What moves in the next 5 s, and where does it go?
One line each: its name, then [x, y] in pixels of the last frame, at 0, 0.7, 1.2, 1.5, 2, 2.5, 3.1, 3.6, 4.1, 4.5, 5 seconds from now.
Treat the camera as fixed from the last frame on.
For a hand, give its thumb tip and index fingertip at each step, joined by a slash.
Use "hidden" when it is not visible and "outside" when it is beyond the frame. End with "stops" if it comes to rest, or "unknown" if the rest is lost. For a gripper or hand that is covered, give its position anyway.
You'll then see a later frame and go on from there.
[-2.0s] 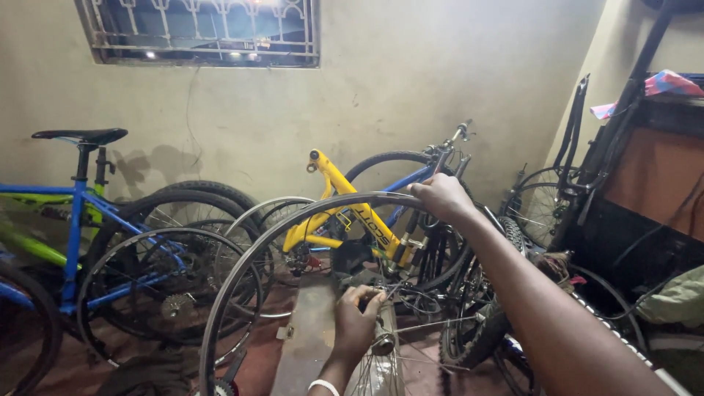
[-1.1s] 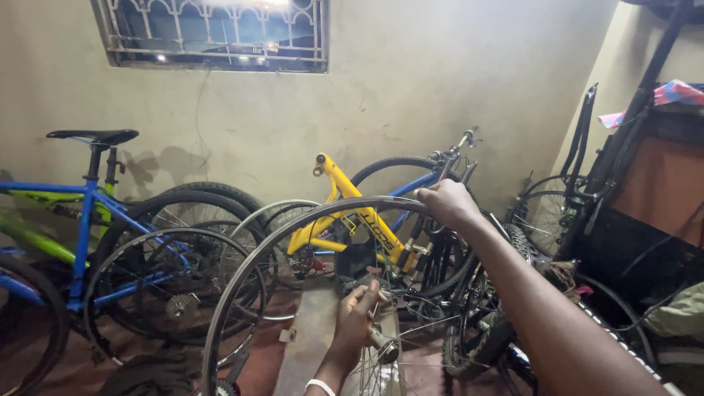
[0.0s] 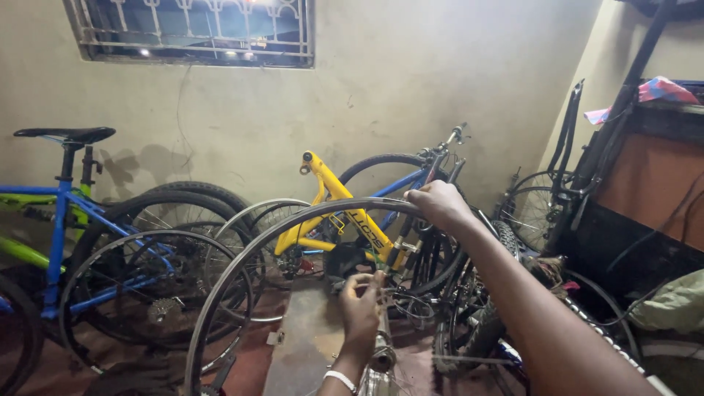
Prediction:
dark metal bicycle rim: [327, 207] [325, 205] [325, 203] [328, 204] [327, 203] [324, 204] [324, 195] [321, 198] [328, 192] stops
silver wheel hub with spokes: [382, 353] [362, 350] [366, 332] [366, 339] [362, 354] [361, 345] [365, 332] [361, 344] [371, 339] [360, 338] [368, 341]
left hand: [380, 276]/[381, 279] [358, 272]/[375, 294] [361, 214]/[368, 214] [362, 214]/[371, 221] [372, 216]/[377, 222] [369, 215]/[368, 219] [376, 207]/[376, 216] [369, 212]/[364, 210] [369, 207]/[375, 209] [364, 211]/[360, 209] [366, 208]/[370, 209]
right hand: [410, 196]/[418, 216] [414, 191]/[417, 210] [407, 189]/[411, 204] [397, 195]/[404, 209] [360, 196]/[371, 206] [368, 194]/[375, 204] [374, 186]/[381, 198] stops

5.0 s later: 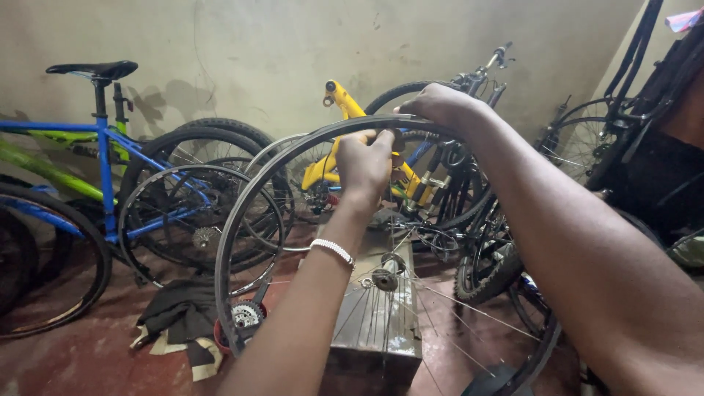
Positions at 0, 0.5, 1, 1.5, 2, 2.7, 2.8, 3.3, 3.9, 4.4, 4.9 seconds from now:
dark metal bicycle rim: [349, 125] [348, 127] [345, 124] [344, 124] [349, 122] [373, 119] stops
left hand: [389, 136]/[394, 138] [387, 140]/[384, 141] [389, 136]/[395, 140] [392, 137]/[379, 136] [389, 140]/[387, 137] [385, 131]/[388, 110] [384, 133]/[389, 113] [389, 131]/[390, 119] stops

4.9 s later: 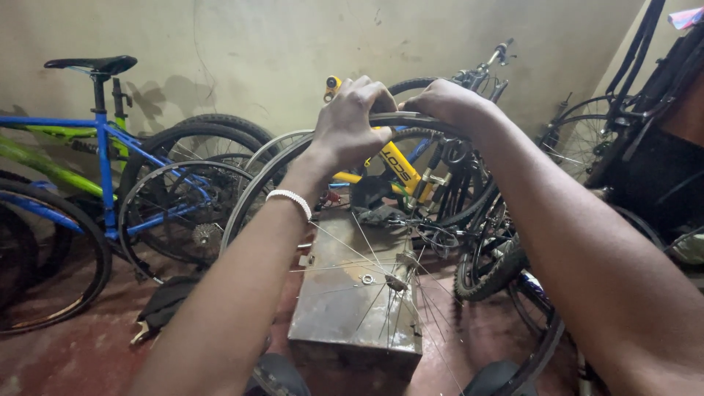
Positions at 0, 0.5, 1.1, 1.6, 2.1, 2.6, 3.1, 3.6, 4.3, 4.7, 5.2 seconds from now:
dark metal bicycle rim: [376, 119] [373, 119] [375, 119] [374, 119] [376, 119] [378, 119] [378, 117] [364, 123] [350, 130] stops
silver wheel hub with spokes: [399, 274] [401, 273] [400, 272] [401, 272] [400, 272] [402, 272] [402, 269] [382, 267] [377, 271] [382, 272] [366, 295]
left hand: [382, 135]/[391, 116] [391, 129]/[387, 121] [386, 128]/[386, 118] [386, 127]/[386, 114] [385, 127]/[376, 94] [385, 127]/[376, 99] [382, 128]/[378, 119] [357, 139]/[351, 129] [396, 137]/[390, 145] [376, 136]/[387, 130] [376, 137]/[389, 135]
right hand: [400, 111]/[405, 122] [417, 124]/[408, 128] [405, 95]/[415, 120] [392, 91]/[395, 104] [414, 114]/[392, 111] [416, 110]/[395, 109] [450, 91]/[443, 97] [417, 100]/[438, 128] [411, 118]/[408, 129] [400, 108]/[422, 120] [397, 112]/[416, 122]

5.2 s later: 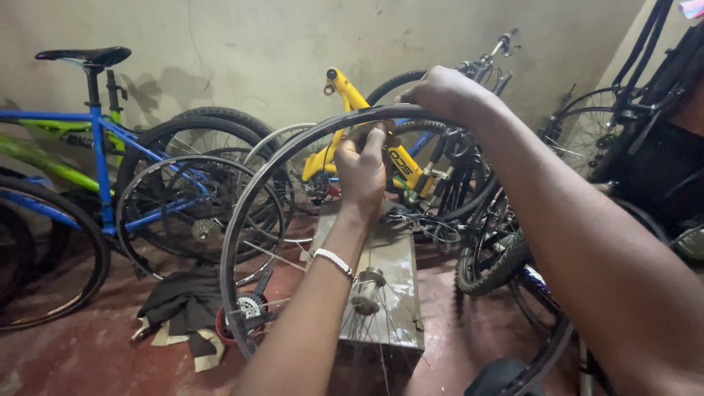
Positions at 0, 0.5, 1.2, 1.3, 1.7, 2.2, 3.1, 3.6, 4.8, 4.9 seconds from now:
dark metal bicycle rim: [349, 118] [349, 115] [348, 115] [347, 112] [338, 118] [342, 119] [331, 125] [341, 126] stops
silver wheel hub with spokes: [367, 291] [383, 283] [382, 284] [379, 280] [368, 275] [396, 288] [393, 279] [392, 276] stops
left hand: [378, 129]/[391, 127] [379, 128]/[384, 123] [381, 130]/[387, 143] [382, 122]/[391, 136] [376, 131]/[381, 119] [376, 142]/[397, 137] [362, 93]/[377, 121] [367, 101]/[384, 127] [373, 102]/[391, 130] [370, 99]/[392, 130]
right hand: [398, 103]/[419, 113] [398, 100]/[424, 114] [396, 98]/[408, 114] [399, 96]/[410, 111] [395, 101]/[410, 115] [399, 103]/[412, 115] [391, 82]/[400, 110] [373, 99]/[386, 103] [371, 95]/[377, 93] [371, 90]/[375, 90]

